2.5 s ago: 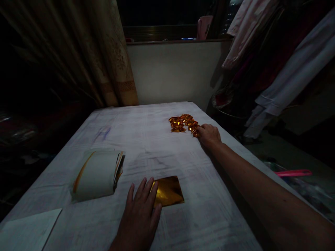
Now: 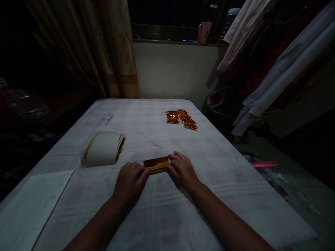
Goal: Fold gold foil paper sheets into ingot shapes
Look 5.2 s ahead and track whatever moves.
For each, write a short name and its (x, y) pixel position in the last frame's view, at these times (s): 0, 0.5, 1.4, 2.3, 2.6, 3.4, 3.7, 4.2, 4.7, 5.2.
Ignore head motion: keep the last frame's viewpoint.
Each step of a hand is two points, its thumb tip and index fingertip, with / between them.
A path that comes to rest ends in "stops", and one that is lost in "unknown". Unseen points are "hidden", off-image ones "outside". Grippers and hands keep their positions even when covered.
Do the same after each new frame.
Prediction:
left hand: (147, 171)/(144, 176) (147, 171)/(143, 177) (147, 171)/(144, 176) (146, 170)/(143, 174) (154, 175)/(159, 170) (148, 182)/(155, 174) (144, 185)/(149, 175) (143, 184)/(150, 175) (151, 183)/(154, 174) (149, 185)/(155, 175)
right hand: (168, 166)/(167, 167) (168, 166)/(169, 169) (168, 166)/(170, 169) (168, 166)/(170, 169) (169, 166)/(169, 164) (169, 166)/(169, 166) (171, 164)/(169, 165) (155, 186)/(153, 169) (165, 181)/(166, 165) (166, 180)/(166, 165)

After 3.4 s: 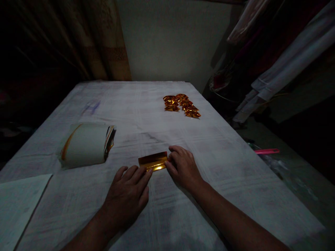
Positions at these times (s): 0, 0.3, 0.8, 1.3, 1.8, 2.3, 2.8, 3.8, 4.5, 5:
gold foil paper sheet: (153, 162) (153, 162) (152, 163) (153, 161) (153, 161) (153, 162) (153, 162) (155, 166) (148, 175) (143, 178)
left hand: (145, 184)/(153, 173) (139, 188)/(146, 174) (138, 187)/(147, 175) (147, 185)/(151, 173) (146, 187)/(152, 174) (141, 181)/(143, 179) (142, 173)/(140, 176) (140, 168)/(140, 170) (140, 165)/(135, 163) (134, 164)/(135, 148)
right hand: (168, 161)/(168, 162) (171, 160)/(168, 161) (153, 185)/(150, 166) (165, 178)/(165, 160) (165, 178)/(164, 160) (166, 177)/(165, 161) (167, 159)/(166, 147) (168, 165)/(165, 160) (162, 170)/(164, 172) (163, 166)/(160, 153)

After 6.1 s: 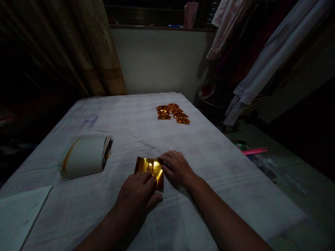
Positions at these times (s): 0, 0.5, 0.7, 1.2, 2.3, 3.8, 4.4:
left hand: (156, 192)/(155, 188) (156, 192)/(153, 184) (156, 193)/(154, 181) (135, 189)/(144, 184) (137, 178)/(130, 188) (137, 193)/(143, 183) (145, 191)/(151, 179)
right hand: (163, 166)/(157, 161) (166, 165)/(159, 163) (161, 163)/(156, 159) (157, 183)/(154, 184) (158, 173)/(160, 177) (146, 178)/(154, 173) (161, 173)/(161, 172)

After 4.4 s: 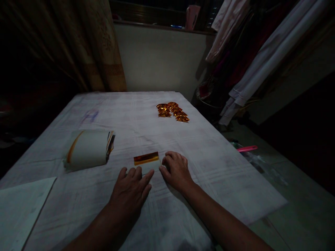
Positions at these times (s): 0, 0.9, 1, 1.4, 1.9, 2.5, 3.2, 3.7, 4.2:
gold foil paper sheet: (147, 162) (147, 163) (148, 162) (148, 160) (147, 162) (149, 162) (149, 160) (147, 167) (150, 170)
left hand: (147, 182)/(153, 171) (140, 184)/(136, 183) (145, 181)/(137, 181) (156, 185)/(157, 171) (139, 176)/(141, 174) (137, 171)/(138, 164) (134, 172)/(140, 168) (134, 165)/(135, 170) (136, 167)/(130, 151)
right hand: (162, 167)/(162, 165) (162, 166)/(162, 165) (162, 166)/(162, 165) (162, 166)/(162, 165) (162, 167)/(156, 156) (163, 169)/(159, 163) (165, 169)/(158, 166) (160, 164)/(158, 168) (161, 161)/(161, 151)

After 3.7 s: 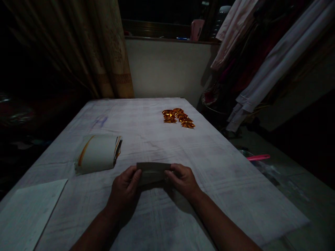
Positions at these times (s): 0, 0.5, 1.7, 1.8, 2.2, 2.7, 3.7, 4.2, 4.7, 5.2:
left hand: (140, 170)/(142, 175) (142, 172)/(137, 156) (152, 186)/(149, 168) (152, 186)/(149, 169) (151, 186)/(151, 171) (149, 186)/(152, 180) (158, 188)/(162, 177) (163, 196)/(163, 175) stops
right hand: (166, 171)/(165, 174) (167, 167)/(167, 157) (172, 179)/(162, 165) (171, 180)/(161, 168) (166, 180)/(159, 170) (160, 184)/(159, 172) (161, 167)/(163, 171) stops

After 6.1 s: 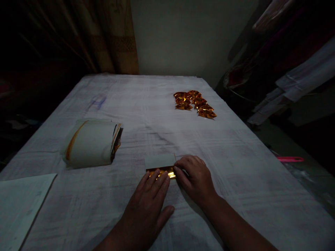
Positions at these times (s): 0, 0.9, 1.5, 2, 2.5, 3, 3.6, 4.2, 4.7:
left hand: (170, 204)/(172, 179) (167, 201)/(169, 177) (167, 200)/(167, 180) (169, 200)/(173, 178) (164, 202)/(169, 181) (148, 205)/(151, 182) (148, 202)/(152, 183) (149, 194)/(154, 180) (150, 201)/(154, 177)
right hand: (177, 166)/(175, 169) (169, 171)/(173, 171) (184, 170)/(179, 165) (166, 196)/(166, 169) (168, 199)/(168, 169) (168, 199)/(168, 169) (157, 206)/(159, 172) (167, 203)/(168, 170) (167, 202)/(168, 170)

